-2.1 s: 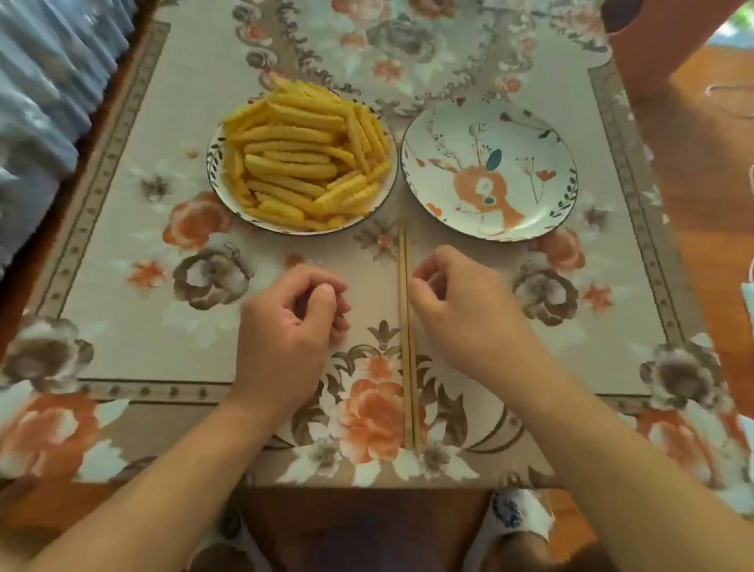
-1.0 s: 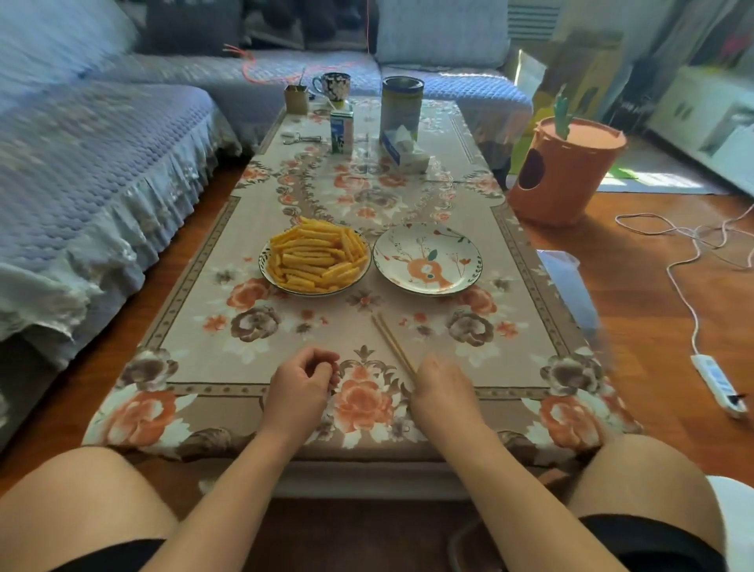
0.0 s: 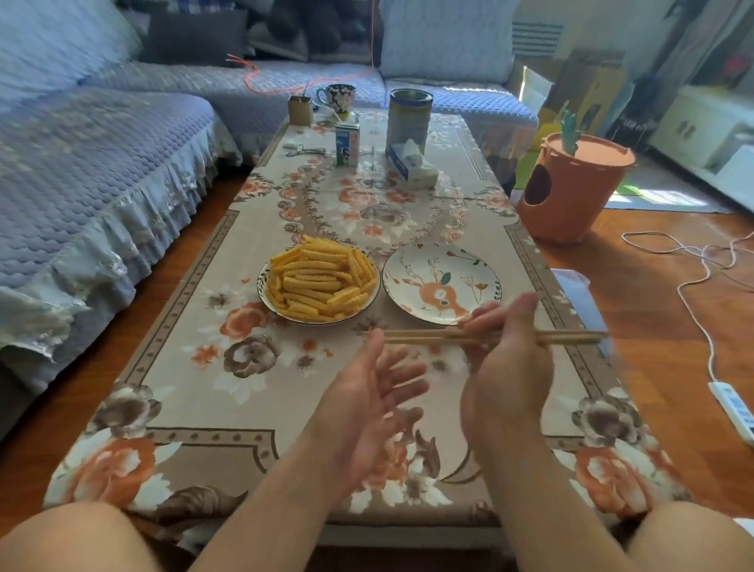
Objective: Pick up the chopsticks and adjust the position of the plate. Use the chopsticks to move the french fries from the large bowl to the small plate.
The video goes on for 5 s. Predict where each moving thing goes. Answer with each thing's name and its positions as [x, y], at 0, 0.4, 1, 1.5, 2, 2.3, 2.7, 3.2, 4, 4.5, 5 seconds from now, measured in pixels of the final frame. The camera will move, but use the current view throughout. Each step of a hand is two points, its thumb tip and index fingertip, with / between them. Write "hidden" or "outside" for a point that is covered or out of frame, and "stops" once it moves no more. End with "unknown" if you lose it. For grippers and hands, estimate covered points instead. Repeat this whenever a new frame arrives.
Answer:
pair of wooden chopsticks: [485, 337] [480, 359] [551, 444] [514, 312] [413, 199] [422, 197] [407, 211] [449, 302] [426, 260] [455, 234] [406, 297]
bowl of french fries: [318, 281] [319, 279] [360, 263] stops
white plate with deer design: [442, 284] [440, 279] [417, 373] [367, 372] stops
long french fry: hidden hidden hidden hidden hidden hidden [350, 237] [350, 330] [323, 334] stops
short french fry: hidden hidden hidden hidden hidden hidden hidden hidden [378, 279] [379, 287] [341, 334]
left hand: [379, 334]/[409, 348] [286, 303]/[295, 294] [330, 282]/[332, 285] [264, 294]/[269, 285] [284, 276]/[275, 270] [286, 277]/[277, 269] [285, 278]/[277, 271] [290, 336]/[297, 363] [286, 351]/[310, 327] [286, 354]/[311, 336] [285, 354]/[309, 338]
right hand: [527, 290]/[475, 322] [474, 318]/[463, 322] [493, 400]/[485, 399] [489, 240]/[464, 263] [431, 165]/[403, 197] [428, 164]/[405, 197] [407, 180]/[392, 214] [476, 259]/[434, 298] [428, 234]/[414, 255] [472, 182]/[441, 231] [400, 263]/[390, 293]

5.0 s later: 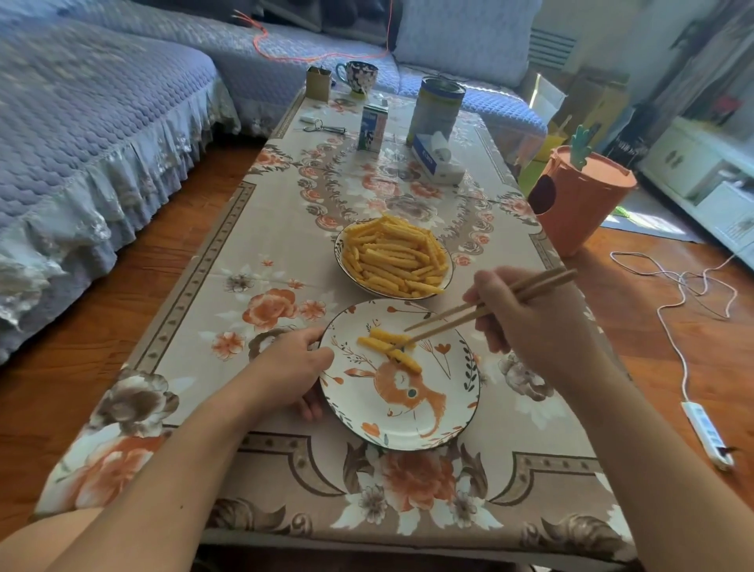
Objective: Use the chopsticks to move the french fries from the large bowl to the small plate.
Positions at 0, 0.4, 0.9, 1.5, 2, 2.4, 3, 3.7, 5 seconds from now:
pair of wooden chopsticks: [489, 308] [492, 288] [522, 265] [504, 259] [455, 255] [490, 268] [461, 249] [490, 255] [462, 248]
short french fry: hidden hidden [418, 297] [416, 287] [392, 283] [397, 302] [401, 318] stops
long french fry: hidden hidden hidden hidden hidden hidden hidden [392, 283] [397, 352]
right hand: [481, 270]/[466, 300] [490, 257]/[477, 277] [532, 220]/[499, 261] [506, 226]/[484, 250] [457, 219]/[439, 250] [498, 222]/[472, 262] [457, 216]/[441, 246] [490, 212]/[466, 252] [469, 220]/[450, 245]

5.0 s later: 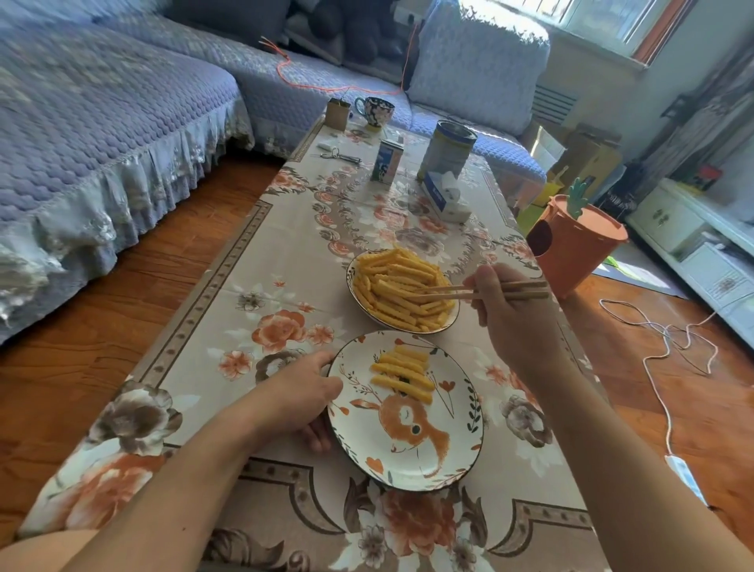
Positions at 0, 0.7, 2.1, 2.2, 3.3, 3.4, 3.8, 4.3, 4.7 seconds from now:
pair of wooden chopsticks: [477, 291] [506, 281] [508, 396] [510, 390] [500, 419] [515, 422] [517, 391] [513, 392] [524, 412]
long curved french fry: hidden [397, 290] [402, 419] [403, 418] [403, 410] [402, 422] [401, 403] [406, 403] [401, 431]
right hand: [486, 266]/[466, 287] [526, 241]/[489, 274] [491, 365]/[487, 392] [506, 352]/[493, 383] [485, 389]/[485, 417] [501, 387]/[491, 414] [523, 351]/[495, 383] [510, 355]/[494, 389] [529, 371]/[511, 403]

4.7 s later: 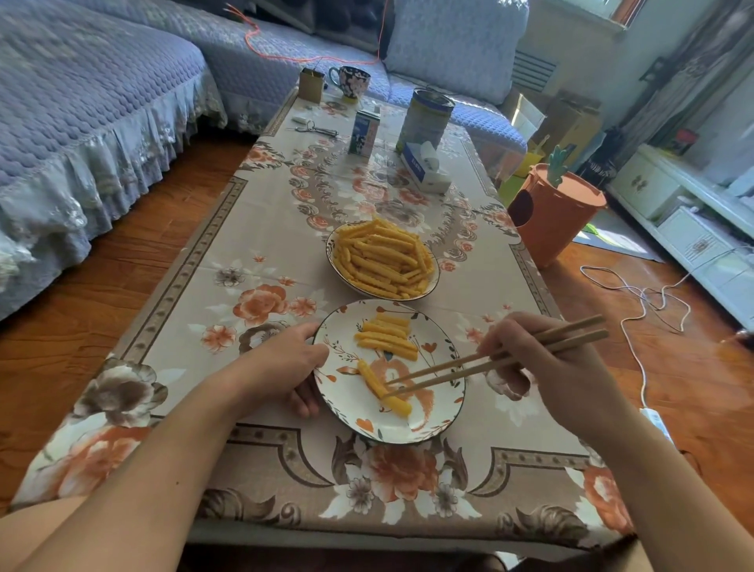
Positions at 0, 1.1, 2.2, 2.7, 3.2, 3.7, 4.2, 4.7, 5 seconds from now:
pair of wooden chopsticks: [495, 360] [503, 351] [443, 255] [431, 257] [477, 321] [484, 360] [474, 357] [460, 249] [446, 241]
long curved french fry: [383, 389] [397, 376] [393, 352] stops
long crinkled french fry: hidden hidden hidden [377, 273] [368, 357] [376, 365] [382, 356] stops
right hand: [499, 322]/[483, 353] [509, 311]/[488, 343] [445, 225]/[431, 251] [431, 226]/[422, 256] [498, 268]/[466, 314] [491, 319]/[470, 353] [476, 319]/[460, 349] [464, 220]/[447, 245] [448, 210]/[438, 243]

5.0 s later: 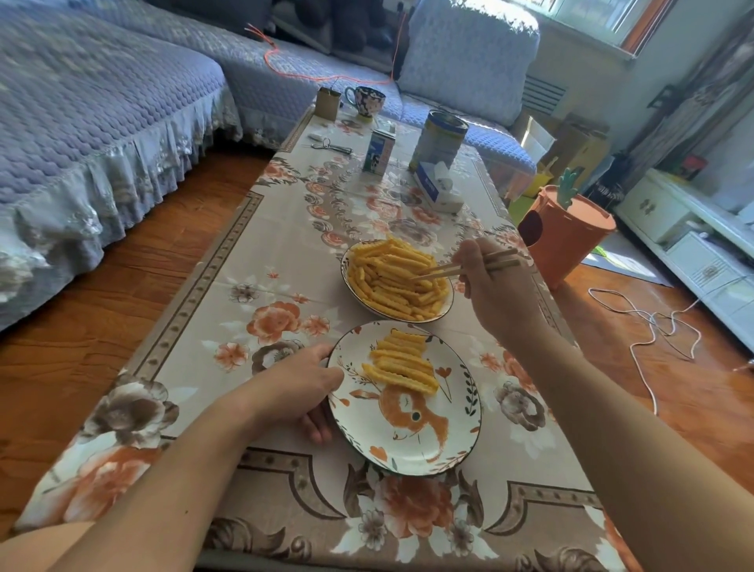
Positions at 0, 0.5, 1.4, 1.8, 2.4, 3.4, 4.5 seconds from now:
pair of wooden chopsticks: [467, 267] [521, 362] [504, 290] [470, 262] [527, 400] [497, 252] [535, 300]
long crinkled french fry: [406, 275] [383, 384] [394, 389] stops
medium french fry: hidden hidden hidden [406, 274] [408, 399] stops
medium french fry: hidden hidden hidden hidden hidden [421, 262] [433, 313]
left hand: [336, 372]/[358, 354] [336, 375]/[361, 357] [343, 370]/[361, 363] [339, 366]/[357, 365] [325, 354]/[345, 372] [301, 346]/[292, 328] [298, 347]/[290, 326]
right hand: [470, 237]/[457, 267] [545, 315]/[508, 355] [527, 258]/[497, 285] [478, 229]/[456, 262] [528, 362]/[512, 394] [508, 225]/[481, 249] [557, 265]/[515, 293]

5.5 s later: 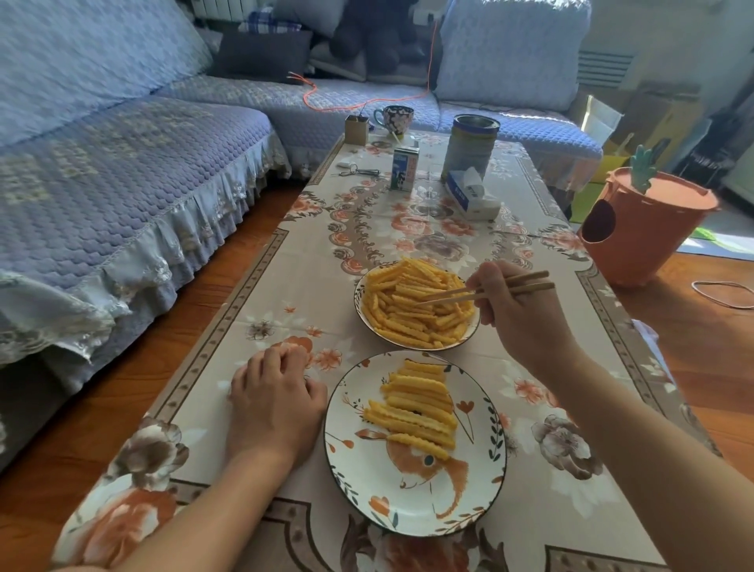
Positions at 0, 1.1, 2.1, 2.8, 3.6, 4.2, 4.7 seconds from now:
pair of wooden chopsticks: [483, 291] [509, 300] [524, 337] [480, 303] [543, 339] [557, 376] [511, 310]
short french fry: hidden [428, 320] [421, 370] [419, 368] hidden hidden hidden
medium french fry: hidden hidden hidden [410, 330] [412, 374] [431, 374] [422, 369]
right hand: [488, 261]/[469, 289] [523, 263]/[497, 295] [541, 288]/[506, 330] [484, 268]/[466, 300] [555, 290]/[522, 339] [558, 340]/[530, 369] [516, 276]/[497, 307]

